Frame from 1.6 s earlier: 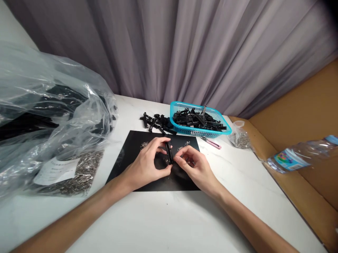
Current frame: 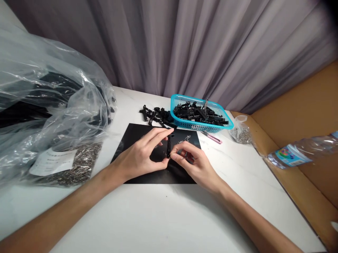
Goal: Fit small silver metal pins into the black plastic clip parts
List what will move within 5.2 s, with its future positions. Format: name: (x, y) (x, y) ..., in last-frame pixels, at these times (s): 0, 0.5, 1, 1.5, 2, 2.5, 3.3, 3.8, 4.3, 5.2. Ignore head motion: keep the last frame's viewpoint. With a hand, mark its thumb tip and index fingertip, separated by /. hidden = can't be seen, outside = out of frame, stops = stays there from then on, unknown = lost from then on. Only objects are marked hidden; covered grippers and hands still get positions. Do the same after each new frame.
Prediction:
thin silver metal blade: (186, 157) (184, 155) (181, 152) (180, 153) (179, 155) (175, 159) (177, 154) (177, 153) (175, 159) (183, 154)
left hand: (164, 154)/(176, 131) (163, 153)/(176, 132) (163, 154)/(175, 130) (164, 154)/(176, 132) (164, 155)/(176, 134) (163, 156)/(175, 133) (164, 155)/(175, 132) (165, 154)/(174, 132) (164, 155)/(175, 133) (166, 159)/(172, 140)
right hand: (173, 155)/(173, 158) (172, 157)/(171, 160) (172, 153)/(172, 156) (172, 155)/(172, 158) (171, 157)/(171, 159) (170, 162)/(170, 162) (174, 155)/(173, 159) (174, 154)/(173, 159) (177, 157)/(170, 161) (175, 153)/(179, 160)

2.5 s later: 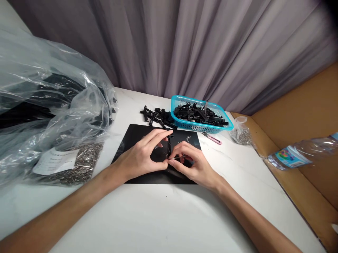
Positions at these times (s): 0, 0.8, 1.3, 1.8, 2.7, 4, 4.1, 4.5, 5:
black plastic clip part: (170, 146) (169, 145) (169, 145) (169, 147) (168, 150) (165, 146) (164, 139) (161, 137) (164, 143)
thin silver metal blade: (175, 159) (178, 154) (177, 154) (175, 159) (183, 154) (200, 147) hidden hidden hidden
left hand: (163, 157)/(176, 133) (164, 155)/(175, 132) (165, 154)/(175, 132) (165, 155)/(175, 134) (166, 159)/(172, 140) (169, 157)/(166, 139) (169, 150)/(162, 133) (168, 147)/(159, 130) (170, 153)/(164, 134)
right hand: (170, 162)/(170, 162) (174, 156)/(173, 159) (174, 155)/(173, 159) (177, 158)/(170, 162) (175, 154)/(179, 160) (205, 135)/(195, 147) (198, 137)/(190, 143) (182, 150)/(177, 144) (189, 143)/(188, 146)

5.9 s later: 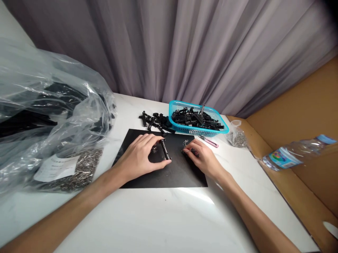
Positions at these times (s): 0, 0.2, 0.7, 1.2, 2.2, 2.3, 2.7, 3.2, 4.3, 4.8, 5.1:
black plastic clip part: (164, 150) (164, 150) (165, 151) (168, 155) (174, 162) (174, 162) (174, 163) (174, 163) (175, 164) (176, 166) (177, 167)
left hand: (169, 160)/(164, 141) (169, 160)/(164, 142) (170, 161)/(166, 143) (171, 166)/(170, 146) (175, 175)/(175, 153) (175, 175)/(175, 153) (176, 176)/(176, 152) (176, 176)/(175, 152) (177, 177)/(178, 151) (178, 178)/(178, 154) (179, 178)/(179, 154)
right hand: (186, 150)/(184, 152) (190, 149)/(187, 151) (192, 155)/(188, 155) (190, 151)/(188, 155) (181, 156)/(177, 153) (181, 157)/(178, 151) (182, 157)/(184, 154) (183, 156)/(180, 156) (184, 156)/(183, 158) (181, 154)/(180, 156) (182, 156)/(179, 156)

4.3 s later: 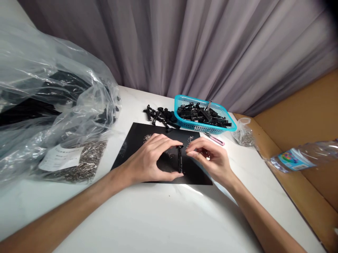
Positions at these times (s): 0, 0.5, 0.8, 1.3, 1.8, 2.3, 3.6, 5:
thin silver metal blade: hidden hidden hidden hidden (189, 166) (187, 173) (184, 176) (181, 148)
left hand: (181, 173)/(183, 146) (182, 174)/(184, 149) (183, 174)/(184, 149) (182, 173)/(185, 150) (181, 171)/(185, 147) (178, 168)/(183, 147) (177, 171)/(180, 151) (173, 171)/(178, 150)
right hand: (189, 152)/(188, 153) (186, 150)/(185, 151) (187, 151)/(184, 151) (187, 152)/(184, 151) (186, 152)/(182, 149) (187, 157)/(179, 150) (185, 159)/(177, 150) (187, 145)/(184, 148)

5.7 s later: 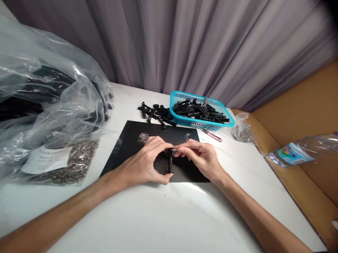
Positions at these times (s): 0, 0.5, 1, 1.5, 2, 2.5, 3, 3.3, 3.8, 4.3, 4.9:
black plastic clip part: (171, 161) (171, 159) (172, 147) (184, 108) hidden hidden hidden hidden hidden hidden hidden
black plastic clip part: hidden hidden hidden hidden (156, 122) (162, 134) (148, 134) (152, 133) (157, 136) (162, 139) (165, 144)
thin silver metal blade: (175, 150) (191, 147) (179, 153) (179, 149) (178, 145) (178, 141) (162, 160) (173, 152) hidden hidden (183, 148)
left hand: (168, 171)/(176, 150) (168, 170)/(174, 148) (168, 161)/(171, 135) (153, 138)/(153, 134) (144, 131)/(146, 130) (156, 138)/(159, 135) (155, 134)/(154, 132) (158, 136)/(153, 136) (163, 142)/(159, 133) (170, 148)/(168, 131) (171, 157)/(168, 133)
right hand: (180, 149)/(174, 151) (198, 135)/(191, 146) (173, 153)/(172, 143) (182, 111)/(180, 107) (160, 132)/(159, 131) (168, 137)/(167, 132) (157, 157)/(154, 153) (166, 149)/(162, 150) (166, 148)/(162, 149) (176, 146)/(170, 145) (176, 148)/(173, 150)

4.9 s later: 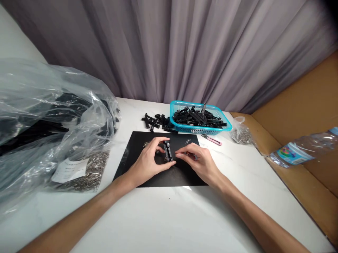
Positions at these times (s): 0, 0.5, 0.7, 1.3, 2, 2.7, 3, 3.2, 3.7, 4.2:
black plastic clip part: (168, 151) (170, 152) (169, 152) (169, 153) (170, 155) (171, 158) (171, 156) (171, 159) (169, 150) (169, 151)
thin silver metal blade: (185, 154) (186, 161) (186, 167) (184, 164) (179, 162) (178, 166) (183, 162) (185, 156) (188, 152) (175, 158)
left hand: (174, 162)/(171, 140) (174, 163)/(174, 139) (171, 161)/(175, 137) (171, 162)/(174, 141) (169, 161)/(177, 144) (170, 162)/(179, 147) (170, 161)/(178, 145) (171, 164)/(180, 149) (173, 162)/(172, 141) (172, 163)/(172, 142)
right hand: (179, 154)/(176, 156) (178, 156)/(177, 151) (178, 160)/(175, 152) (182, 156)/(174, 159) (175, 162)/(173, 166) (175, 167)/(173, 170) (171, 167)/(174, 167) (170, 168)/(175, 170) (189, 147)/(180, 156) (183, 152)/(178, 158)

